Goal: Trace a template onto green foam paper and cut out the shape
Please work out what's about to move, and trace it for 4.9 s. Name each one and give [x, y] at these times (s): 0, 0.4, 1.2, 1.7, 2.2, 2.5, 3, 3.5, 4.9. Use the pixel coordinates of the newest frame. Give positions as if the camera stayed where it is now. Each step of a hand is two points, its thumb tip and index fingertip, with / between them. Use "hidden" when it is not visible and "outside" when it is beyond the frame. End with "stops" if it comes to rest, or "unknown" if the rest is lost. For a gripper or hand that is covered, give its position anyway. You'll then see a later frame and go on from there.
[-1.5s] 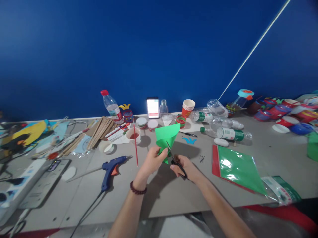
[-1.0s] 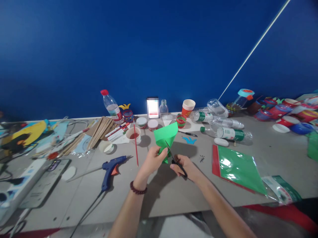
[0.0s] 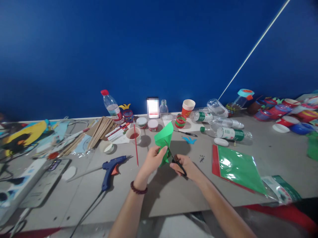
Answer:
green foam paper sheet: [165, 138] [164, 139] [164, 143] [165, 144] [165, 144] [166, 144] [165, 146] [168, 146] [168, 146]

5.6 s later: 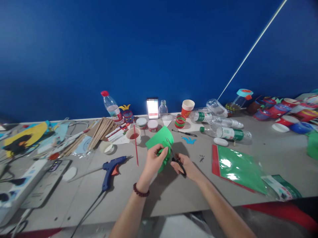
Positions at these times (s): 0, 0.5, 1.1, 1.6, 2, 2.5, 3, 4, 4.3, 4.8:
green foam paper sheet: [162, 141] [162, 141] [162, 142] [165, 142] [164, 142] [164, 145] [164, 145] [159, 144] [160, 144] [163, 154]
left hand: [168, 147]/[163, 155] [167, 147]/[163, 154] [168, 148]/[164, 155] [168, 147]/[165, 150] stops

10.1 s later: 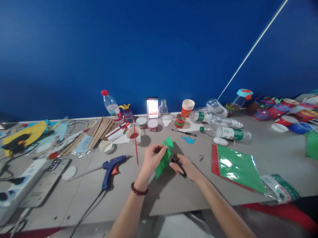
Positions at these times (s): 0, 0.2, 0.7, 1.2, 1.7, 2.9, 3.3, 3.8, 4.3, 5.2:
green foam paper sheet: [164, 157] [164, 157] [164, 157] [164, 157] [165, 157] [165, 157] [164, 156] [162, 159] [162, 159] [151, 151]
black scissors: [174, 160] [174, 160] [175, 160] [175, 160] [175, 160] [175, 160] [176, 161] [176, 161] [176, 161] [182, 154]
left hand: [167, 147]/[166, 151] [167, 147]/[166, 151] [168, 147]/[166, 151] [168, 147]/[166, 152] [168, 147]/[166, 151] [168, 147]/[166, 151] [168, 148]/[166, 151] [168, 148]/[165, 152] [167, 148]/[165, 152] [160, 147]/[160, 149]
right hand: [167, 166]/[176, 165] [167, 165]/[176, 164] [167, 165]/[177, 164] [167, 165]/[177, 164] [168, 165]/[177, 164] [168, 165]/[176, 164] [168, 165]/[176, 164] [167, 166]/[176, 164] [167, 166]/[176, 164] [174, 152]/[186, 158]

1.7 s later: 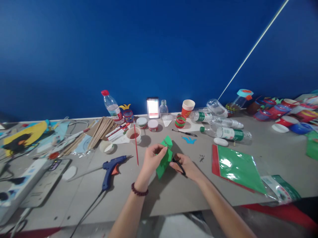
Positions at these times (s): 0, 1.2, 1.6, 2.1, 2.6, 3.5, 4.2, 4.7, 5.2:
green foam paper sheet: [165, 157] [165, 157] [164, 157] [163, 159] [162, 159] [152, 151] [171, 166] [173, 169] [174, 166]
black scissors: [175, 160] [176, 161] [176, 161] [176, 161] [176, 161] [182, 154] [175, 140] stops
left hand: [168, 147]/[166, 152] [168, 148]/[167, 151] [168, 148]/[166, 151] [168, 148]/[165, 152] [167, 148]/[165, 152] [160, 148]/[160, 149] [173, 155]/[171, 157] [177, 160]/[176, 163] [169, 172]/[173, 173]
right hand: [168, 165]/[177, 164] [168, 166]/[177, 164] [168, 165]/[176, 164] [167, 166]/[176, 165] [167, 166]/[176, 165] [174, 153]/[186, 158] [174, 144]/[181, 144] [177, 145]/[179, 142] [214, 168]/[213, 159]

